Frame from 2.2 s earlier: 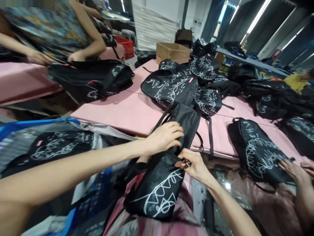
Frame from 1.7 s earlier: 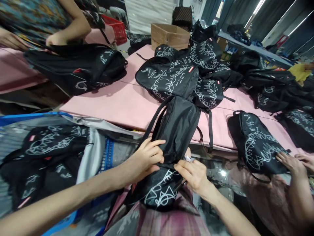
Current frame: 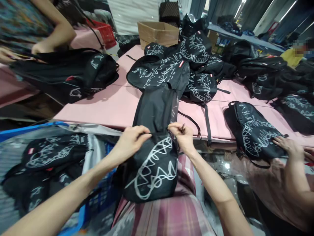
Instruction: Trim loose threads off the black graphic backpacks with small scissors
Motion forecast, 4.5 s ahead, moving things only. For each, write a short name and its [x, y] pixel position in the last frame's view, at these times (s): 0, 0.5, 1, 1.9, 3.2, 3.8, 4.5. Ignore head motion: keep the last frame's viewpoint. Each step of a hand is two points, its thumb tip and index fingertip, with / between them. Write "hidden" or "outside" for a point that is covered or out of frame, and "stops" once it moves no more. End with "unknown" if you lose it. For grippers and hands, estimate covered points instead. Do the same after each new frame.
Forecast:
black backpack with white graphics: [155, 143] [140, 152] [172, 146] [170, 150] [172, 144] [177, 145] [181, 152]
small black thread scissors: [182, 128] [176, 141] [180, 177] [188, 153] [192, 180] [198, 149] [201, 147]
right hand: [177, 129]/[172, 129] [174, 140]/[171, 134] [181, 169]/[167, 163] [177, 155]/[179, 154] [188, 172]/[184, 172] [193, 149]/[192, 147] [196, 143]/[199, 143]

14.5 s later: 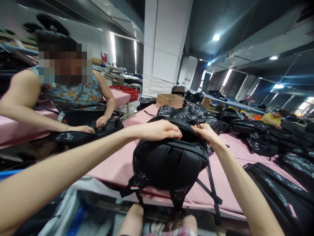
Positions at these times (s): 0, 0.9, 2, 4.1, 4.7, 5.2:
black backpack with white graphics: [170, 159] [168, 164] [168, 166] [170, 220] [172, 207] [174, 206]
small black thread scissors: [198, 125] [174, 143] [171, 142] hidden [196, 195] [202, 196]
left hand: [179, 133]/[180, 139] [162, 140]/[163, 143] [164, 141]/[165, 146] [170, 162]/[176, 165] [158, 193]/[167, 198] [159, 196]/[167, 203]
right hand: [188, 128]/[193, 132] [181, 141]/[178, 139] [176, 141]/[172, 139] unknown

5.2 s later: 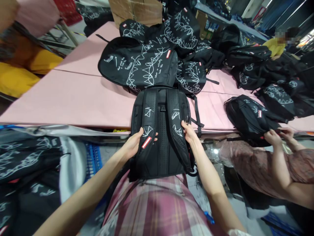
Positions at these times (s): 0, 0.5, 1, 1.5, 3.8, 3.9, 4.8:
black backpack with white graphics: [161, 133] [160, 134] [163, 127] [168, 121] [160, 134] [160, 135] [150, 133]
small black thread scissors: [187, 124] [190, 119] [196, 91] hidden hidden [204, 113] [138, 99]
left hand: [144, 129]/[154, 132] [135, 112]/[137, 110] [172, 70]/[173, 67] [191, 80]/[182, 80] [123, 77]/[124, 79] [122, 80]/[124, 80] [127, 101]/[131, 103]
right hand: [180, 120]/[182, 126] [181, 115]/[182, 120] [188, 89]/[190, 93] unknown

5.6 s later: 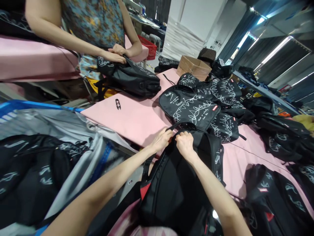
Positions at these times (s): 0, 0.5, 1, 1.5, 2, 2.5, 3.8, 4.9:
black backpack with white graphics: [180, 178] [180, 179] [179, 179] [179, 179] [179, 179] [182, 183] [193, 192] [193, 189]
small black thread scissors: [177, 134] [180, 137] [178, 133] [176, 132] [176, 133] [202, 142] [216, 186] hidden
right hand: [178, 137]/[177, 139] [182, 139]/[183, 141] [179, 138]/[178, 139] [178, 137]/[177, 139] [177, 138]/[176, 139] [192, 142]/[192, 140] [218, 187]/[211, 184] [208, 164]/[206, 165]

